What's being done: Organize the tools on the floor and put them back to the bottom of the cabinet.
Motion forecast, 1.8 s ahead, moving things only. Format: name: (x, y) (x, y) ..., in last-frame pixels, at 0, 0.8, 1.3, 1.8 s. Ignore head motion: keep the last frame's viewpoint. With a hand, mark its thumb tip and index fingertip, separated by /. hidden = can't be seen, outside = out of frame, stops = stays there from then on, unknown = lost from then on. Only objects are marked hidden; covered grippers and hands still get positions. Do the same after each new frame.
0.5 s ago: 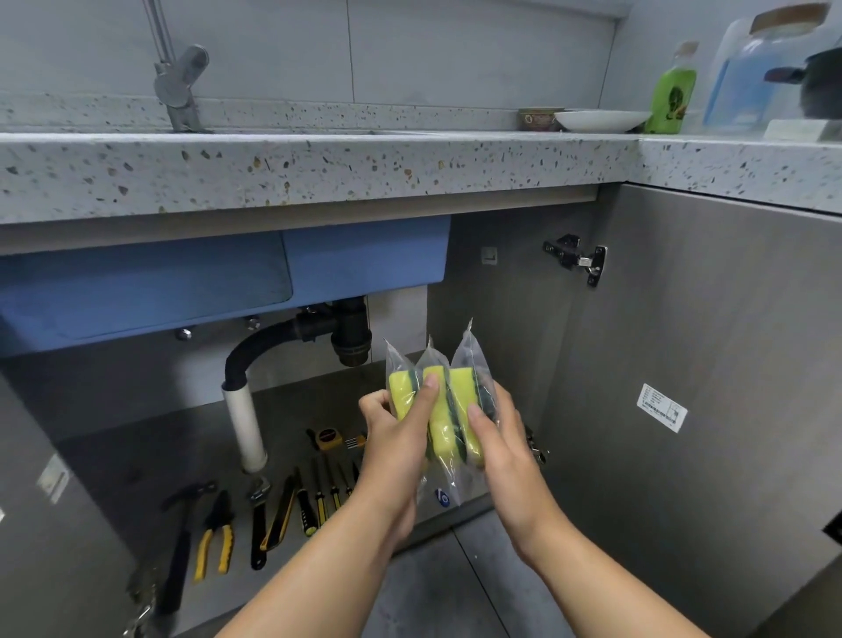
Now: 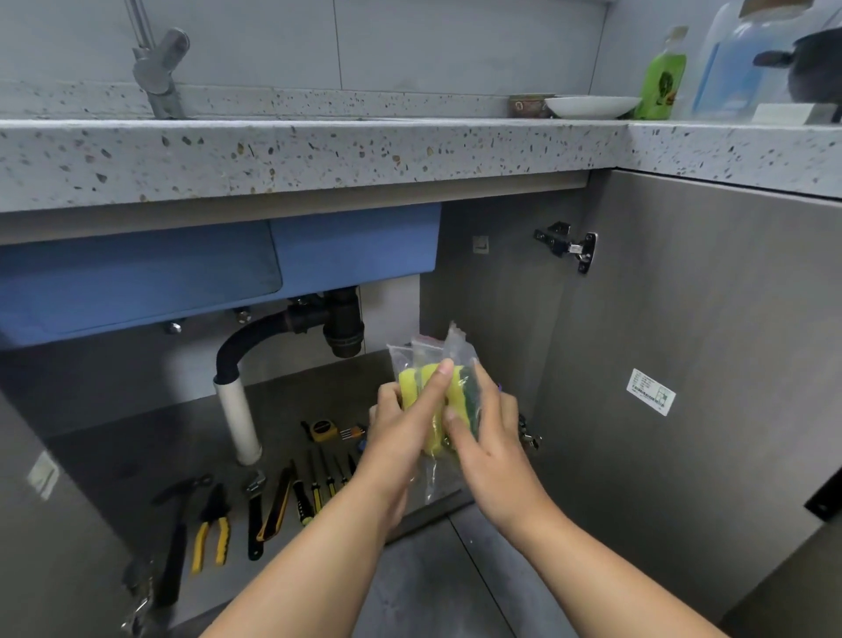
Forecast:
bunch of plastic-wrapped yellow and green sponges: (435, 401) (462, 421) (457, 439) (455, 428)
left hand: (451, 366)/(432, 375) (466, 412)/(477, 422) (440, 441)/(438, 419) (449, 436)/(447, 413)
right hand: (447, 406)/(472, 353) (464, 422)/(469, 421) (463, 438)/(477, 456) (458, 434)/(465, 452)

